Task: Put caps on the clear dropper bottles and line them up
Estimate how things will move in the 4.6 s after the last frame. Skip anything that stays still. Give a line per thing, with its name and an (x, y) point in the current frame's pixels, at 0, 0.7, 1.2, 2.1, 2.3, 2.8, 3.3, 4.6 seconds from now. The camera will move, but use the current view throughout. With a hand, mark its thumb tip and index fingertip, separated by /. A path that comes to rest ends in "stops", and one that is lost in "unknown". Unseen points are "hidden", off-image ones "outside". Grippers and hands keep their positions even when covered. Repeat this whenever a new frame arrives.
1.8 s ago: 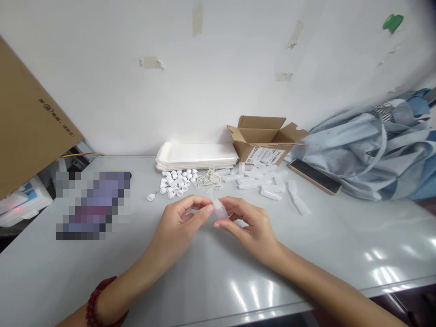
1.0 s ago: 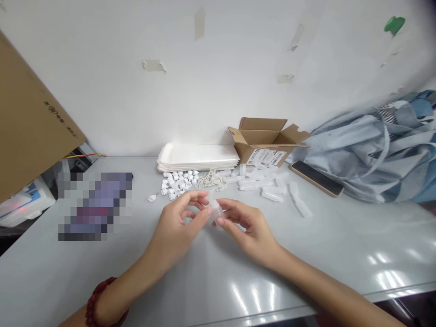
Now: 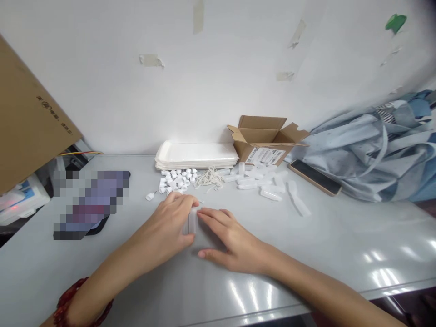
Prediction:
clear dropper bottle: hidden hidden hidden (234, 190) (222, 202) (218, 205) (220, 207) (221, 210)
left hand: (187, 230)/(199, 213) (184, 234)/(199, 216) (201, 211)/(204, 201) (200, 184)/(211, 179) (188, 192)/(199, 184) (203, 217)/(216, 204) (205, 220)/(219, 204) (207, 227)/(224, 208)
right hand: (200, 258)/(196, 216) (199, 262)/(194, 219) (218, 217)/(211, 199) (241, 196)/(232, 188) (225, 209)/(219, 199) (220, 212)/(218, 201) (224, 215)/(218, 197) (224, 206)/(219, 197)

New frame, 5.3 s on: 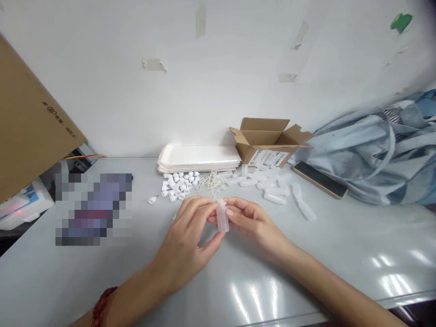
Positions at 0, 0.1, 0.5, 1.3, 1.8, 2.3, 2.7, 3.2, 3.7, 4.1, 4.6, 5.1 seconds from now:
clear dropper bottle: (195, 231) (195, 231) (195, 231) (195, 231) (195, 231) (195, 231) (195, 231) (195, 231) (192, 231) (192, 227) (193, 220) (193, 220)
clear dropper bottle: (223, 218) (223, 219) (222, 219) (207, 225) (204, 228) (204, 229) (205, 228) (203, 227) (202, 230) (201, 227) (202, 221) (202, 221)
clear dropper bottle: (185, 231) (185, 231) (185, 231) (185, 231) (185, 231) (185, 231) (185, 231) (185, 231) (184, 232) (183, 228) (184, 221) (183, 221)
clear dropper bottle: (174, 234) (174, 234) (174, 234) (174, 234) (174, 234) (174, 234) (174, 234) (174, 234) (176, 234) (175, 231) (176, 224) (174, 224)
left hand: (217, 227)/(225, 209) (216, 227)/(226, 210) (216, 228)/(220, 203) (207, 230)/(212, 215) (198, 238)/(208, 220) (198, 240)/(208, 219) (197, 241)/(209, 217) (175, 243)/(175, 201) (175, 248)/(188, 220) (179, 237)/(188, 214) (181, 231)/(188, 205) (187, 237)/(186, 203)
right hand: (226, 211)/(216, 205) (225, 213)/(214, 207) (223, 213)/(211, 211) (218, 233)/(208, 222) (214, 240)/(206, 228) (213, 242)/(207, 233) (212, 241)/(207, 233) (208, 244)/(214, 231) (196, 250)/(202, 226) (197, 242)/(203, 222) (196, 234)/(203, 218) (196, 242)/(206, 216)

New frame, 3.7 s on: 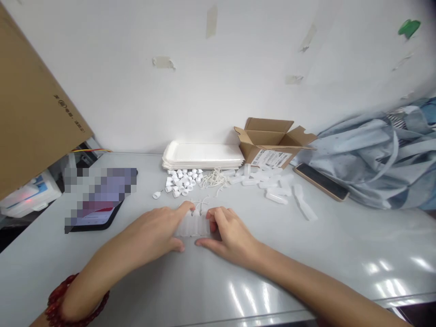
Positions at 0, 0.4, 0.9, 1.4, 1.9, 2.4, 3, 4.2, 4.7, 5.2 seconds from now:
clear dropper bottle: (196, 225) (195, 222) (196, 215) (196, 215) (199, 221) (199, 221) (199, 221) hidden hidden hidden
clear dropper bottle: (204, 225) (204, 222) (205, 216) (205, 215) (210, 220) (210, 220) (210, 220) hidden hidden hidden
clear dropper bottle: hidden hidden hidden hidden hidden hidden (236, 182) (224, 203) (226, 200) (228, 202)
clear dropper bottle: (187, 226) (186, 222) (187, 215) (187, 215) (188, 224) hidden hidden hidden hidden hidden
clear dropper bottle: (179, 228) (178, 225) (179, 218) (178, 218) hidden hidden hidden hidden hidden hidden
left hand: (178, 241)/(191, 215) (182, 231)/(191, 210) (184, 225)/(191, 200) (190, 231)/(189, 199) (203, 200)/(201, 195) (227, 187)/(231, 184) (220, 183)/(228, 177) (214, 213)/(226, 200) (216, 218)/(230, 204) (215, 211)/(225, 200)
right hand: (199, 244)/(205, 221) (199, 237)/(205, 218) (199, 229)/(206, 214) (198, 236)/(209, 212) (253, 180)/(248, 177) (246, 186)/(235, 180) (245, 185)/(233, 178) (224, 211)/(224, 191) (226, 207)/(225, 196) (229, 206)/(228, 198)

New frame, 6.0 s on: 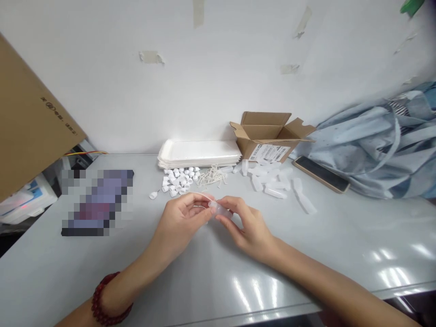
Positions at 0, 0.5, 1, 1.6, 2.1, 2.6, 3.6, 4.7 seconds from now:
clear dropper bottle: (219, 209) (217, 208) (217, 211) (223, 210) (224, 209) (223, 210) (213, 211) (210, 212)
left hand: (215, 207)/(214, 203) (217, 207)/(219, 204) (217, 208)/(216, 211) (215, 213)/(222, 199) (213, 215)/(223, 203) (214, 215)/(223, 206) (213, 223)/(212, 197) (209, 219)/(212, 198)
right hand: (221, 218)/(217, 206) (218, 217)/(216, 202) (217, 218)/(214, 210) (222, 201)/(220, 201) (222, 201)/(220, 199) (224, 199)/(219, 201) (220, 213)/(213, 210) (217, 218)/(212, 209)

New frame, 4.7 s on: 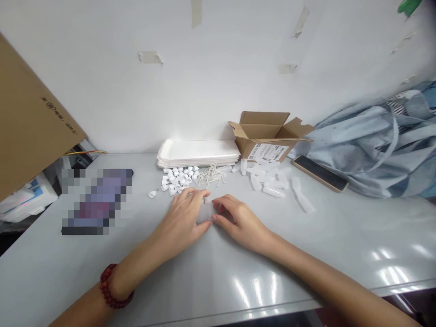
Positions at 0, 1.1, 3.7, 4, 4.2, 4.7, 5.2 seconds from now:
left hand: (208, 218)/(211, 197) (209, 218)/(212, 198) (212, 213)/(209, 187) (205, 189)/(211, 187) (216, 187)/(216, 190) (212, 181)/(214, 178) (216, 179)/(216, 175)

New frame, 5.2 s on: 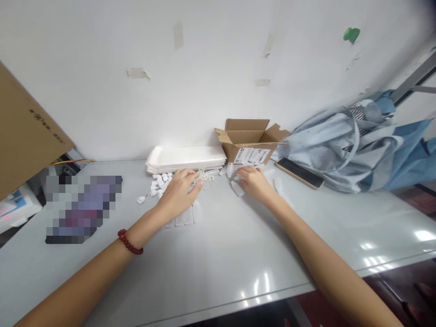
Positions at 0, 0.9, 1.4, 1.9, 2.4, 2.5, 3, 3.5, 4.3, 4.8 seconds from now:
clear dropper bottle: (237, 188) (215, 197) (206, 206) (211, 195) (210, 196) (210, 196) (209, 197) (213, 198) (209, 204) (208, 205)
left hand: (202, 182)/(203, 178) (199, 179)/(200, 175) (191, 192)/(195, 179) (191, 204)/(199, 191) (193, 206)/(200, 193) (192, 205)/(200, 192) (195, 210)/(206, 196) (199, 212)/(209, 197) (207, 215)/(210, 196) (205, 214)/(210, 197)
right hand: (244, 178)/(235, 174) (243, 176)/(233, 169) (209, 212)/(200, 203) (214, 201)/(210, 186) (214, 202)/(208, 186) (213, 202)/(207, 189) (213, 203)/(208, 194) (214, 194)/(213, 189) (212, 198)/(209, 191) (209, 200)/(209, 197)

